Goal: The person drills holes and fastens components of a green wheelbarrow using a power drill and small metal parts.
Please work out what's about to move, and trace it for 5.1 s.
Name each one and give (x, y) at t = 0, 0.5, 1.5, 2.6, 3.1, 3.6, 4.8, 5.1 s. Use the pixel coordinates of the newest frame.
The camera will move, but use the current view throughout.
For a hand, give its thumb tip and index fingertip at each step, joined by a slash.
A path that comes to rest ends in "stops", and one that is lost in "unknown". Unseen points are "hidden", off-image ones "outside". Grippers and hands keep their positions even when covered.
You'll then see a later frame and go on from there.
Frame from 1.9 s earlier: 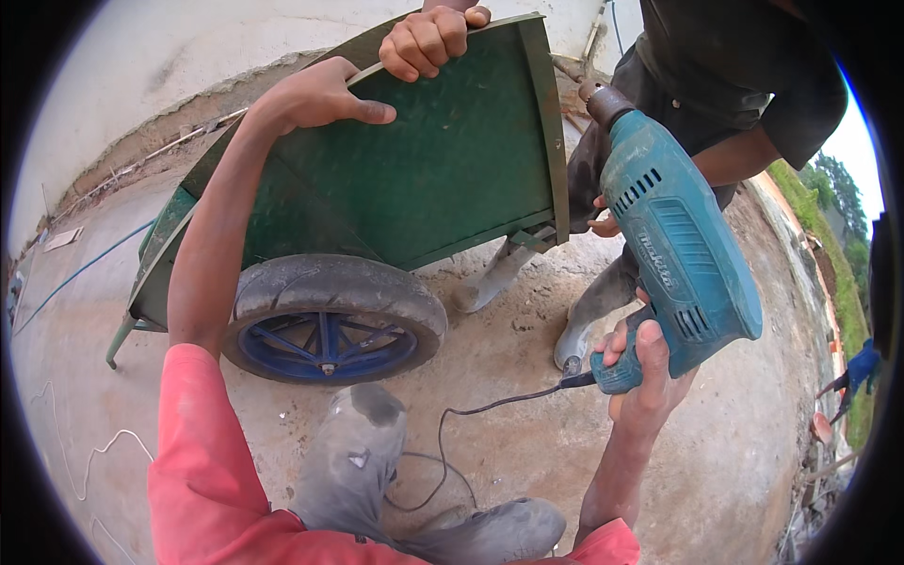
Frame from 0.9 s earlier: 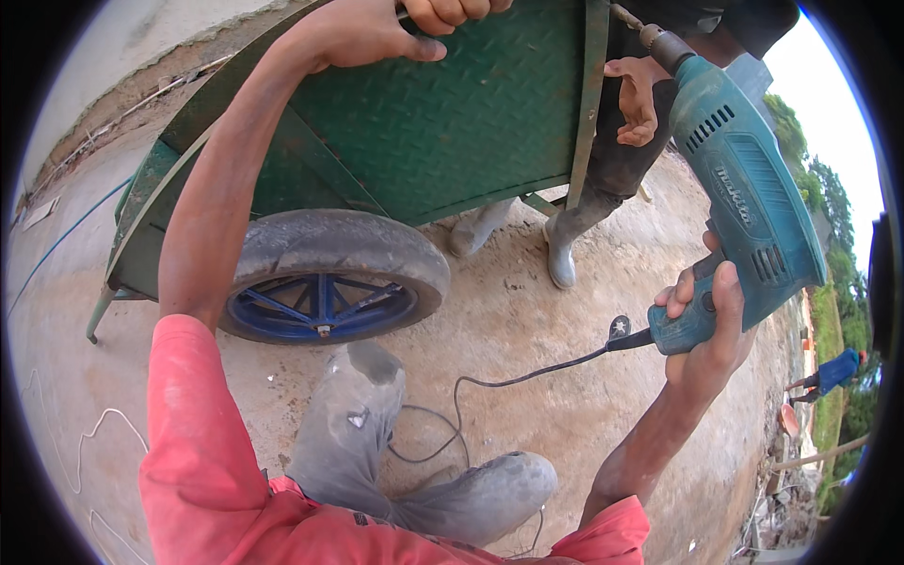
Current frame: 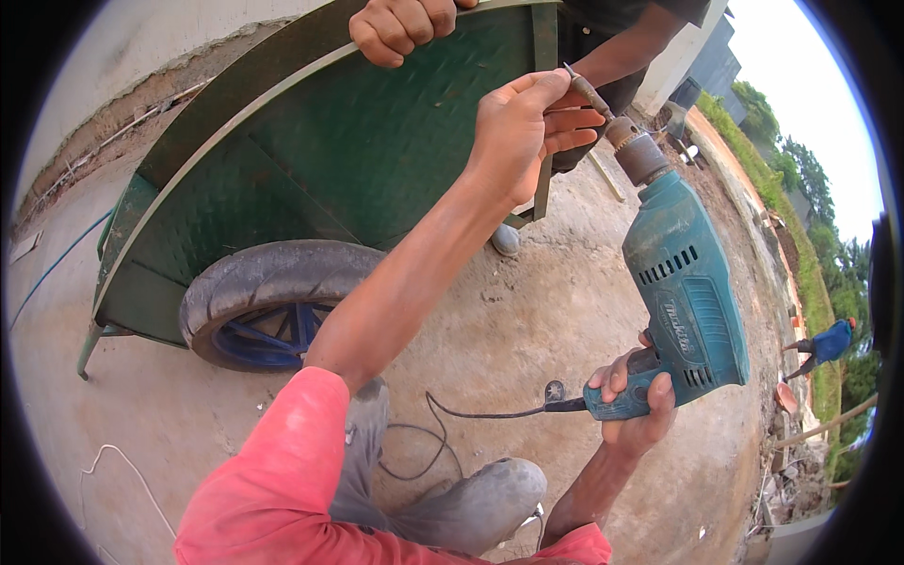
teal corded power drill: (684, 282) (648, 300) (639, 239) (645, 198) (640, 209) (626, 198) (641, 198) (646, 203)
small metal screw: (569, 69) (575, 101) (539, 40) (543, 19) (547, 23) (567, 12) (543, 18) (543, 20)
left hand: (557, 70)/(579, 83) (567, 91)/(579, 106) (551, 57)/(555, 76) (483, 35)/(461, 31) (480, 57)/(461, 31) (462, 54)/(446, 24) (481, 45)/(468, 35) (480, 43)/(468, 35)
right hand: (665, 375)/(643, 331) (622, 376)/(616, 332) (625, 329)/(622, 308) (618, 286)/(646, 249) (617, 290)/(646, 260) (614, 281)/(630, 255) (613, 291)/(659, 257) (616, 296)/(660, 260)

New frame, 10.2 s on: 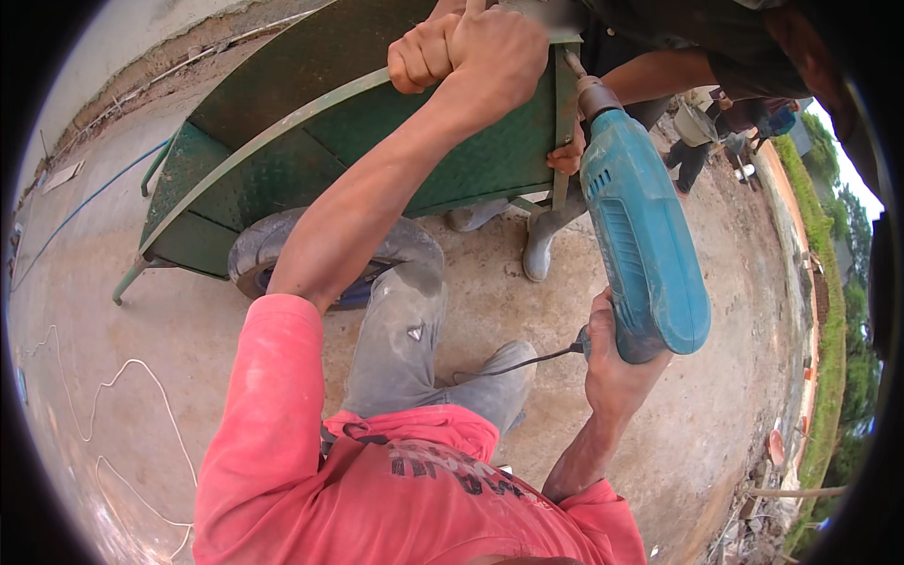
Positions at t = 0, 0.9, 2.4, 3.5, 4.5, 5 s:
teal corded power drill: (641, 229) (644, 227) (648, 229) (649, 215) (644, 213) (651, 207)
left hand: (514, 52)/(513, 52) (518, 51)/(518, 49) (526, 46)/(521, 49) stops
right hand: (596, 306)/(628, 282) (600, 306)/(639, 278) (595, 311)/(632, 284) (601, 305)/(638, 279) (616, 295)/(636, 274) (621, 290)/(643, 277)

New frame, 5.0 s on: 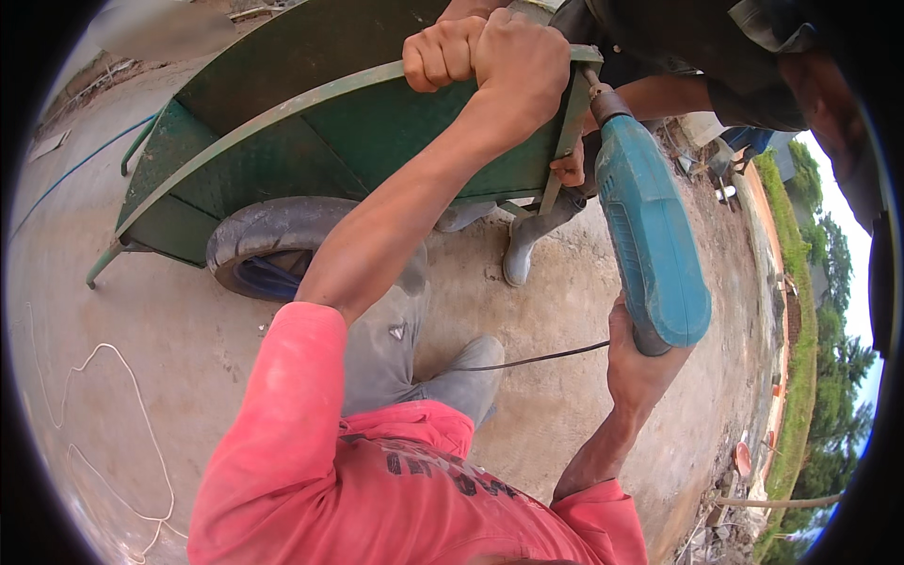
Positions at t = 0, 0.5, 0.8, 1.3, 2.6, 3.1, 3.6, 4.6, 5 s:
teal corded power drill: (650, 226) (639, 223) (657, 222) (662, 215) (714, 231) (717, 240) (704, 234) (657, 207) (668, 201)
left hand: (547, 53)/(538, 52) (546, 43)/(536, 45) (548, 46)/(540, 48) (548, 41)/(538, 43) (514, 58)/(506, 56) (456, 84)/(449, 74) (492, 72)/(472, 55) (535, 67)/(515, 41) (533, 67)/(514, 42)
right hand: (616, 303)/(636, 292) (609, 304)/(632, 280) (613, 304)/(650, 280) (624, 295)/(662, 278) (658, 302)/(676, 280) (659, 295)/(686, 283) (659, 291)/(687, 275) (641, 283)/(665, 266) (645, 282)/(676, 258)

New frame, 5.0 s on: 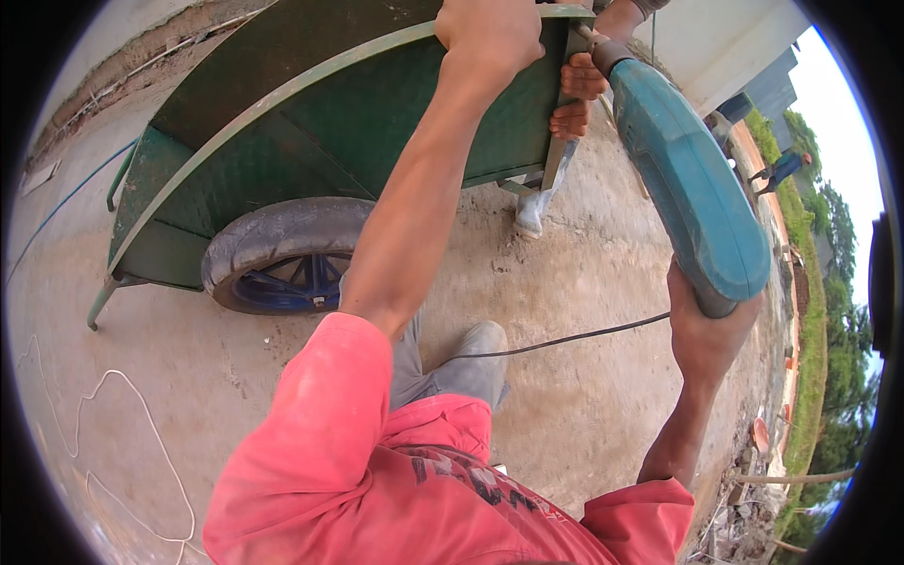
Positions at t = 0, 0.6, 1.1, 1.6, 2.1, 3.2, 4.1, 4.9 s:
teal corded power drill: (688, 177) (705, 161) (678, 162) (692, 165) (694, 165) (689, 172) (698, 188) (687, 160)
left hand: (529, 43)/(507, 19) (512, 24)/(505, 15) (505, 12)/(503, 11) (510, 6)/(506, 12) (509, 0)/(504, 6) (519, 3)/(514, 10) (552, 14)/outside (666, 141)/(636, 141)
right hand: (670, 266)/(700, 237) (685, 248)/(715, 222) (671, 242)/(697, 221) (671, 251)/(710, 225) (674, 252)/(711, 222) (667, 251)/(702, 229) (663, 280)/(695, 247) (647, 241)/(689, 218)

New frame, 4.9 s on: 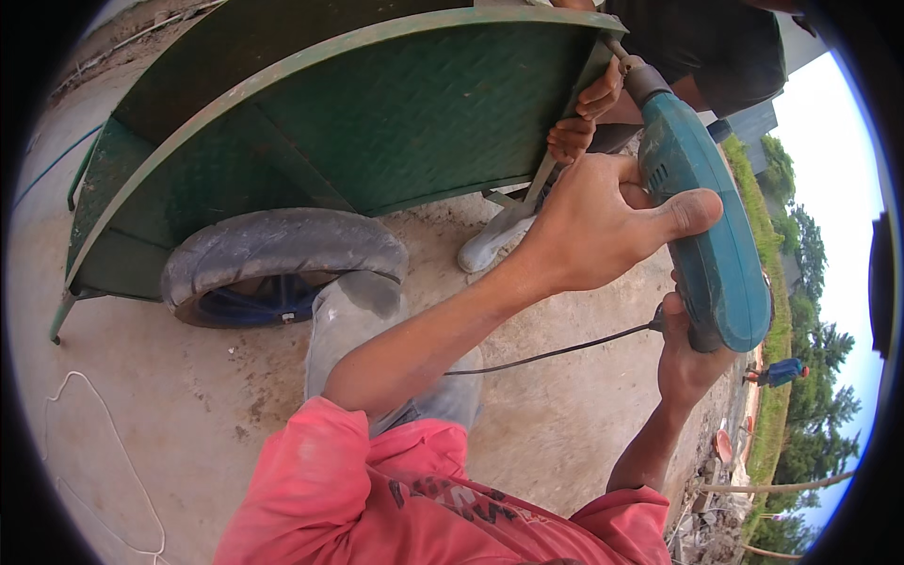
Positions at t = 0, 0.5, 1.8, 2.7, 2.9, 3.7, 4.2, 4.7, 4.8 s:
left hand: (720, 224)/(670, 200) (531, 59)/(505, 27) (530, 46)/(524, 33) (572, 60)/(567, 4) (535, 55)/(537, 21) (544, 50)/(543, 25) (525, 41)/(529, 26) stops
right hand: (657, 297)/(698, 275) (672, 293)/(706, 274) (674, 284)/(697, 264) (676, 286)/(696, 266) (679, 285)/(697, 265) (684, 291)/(695, 268) (684, 290)/(697, 267) (683, 297)/(695, 271) (682, 298)/(694, 274)

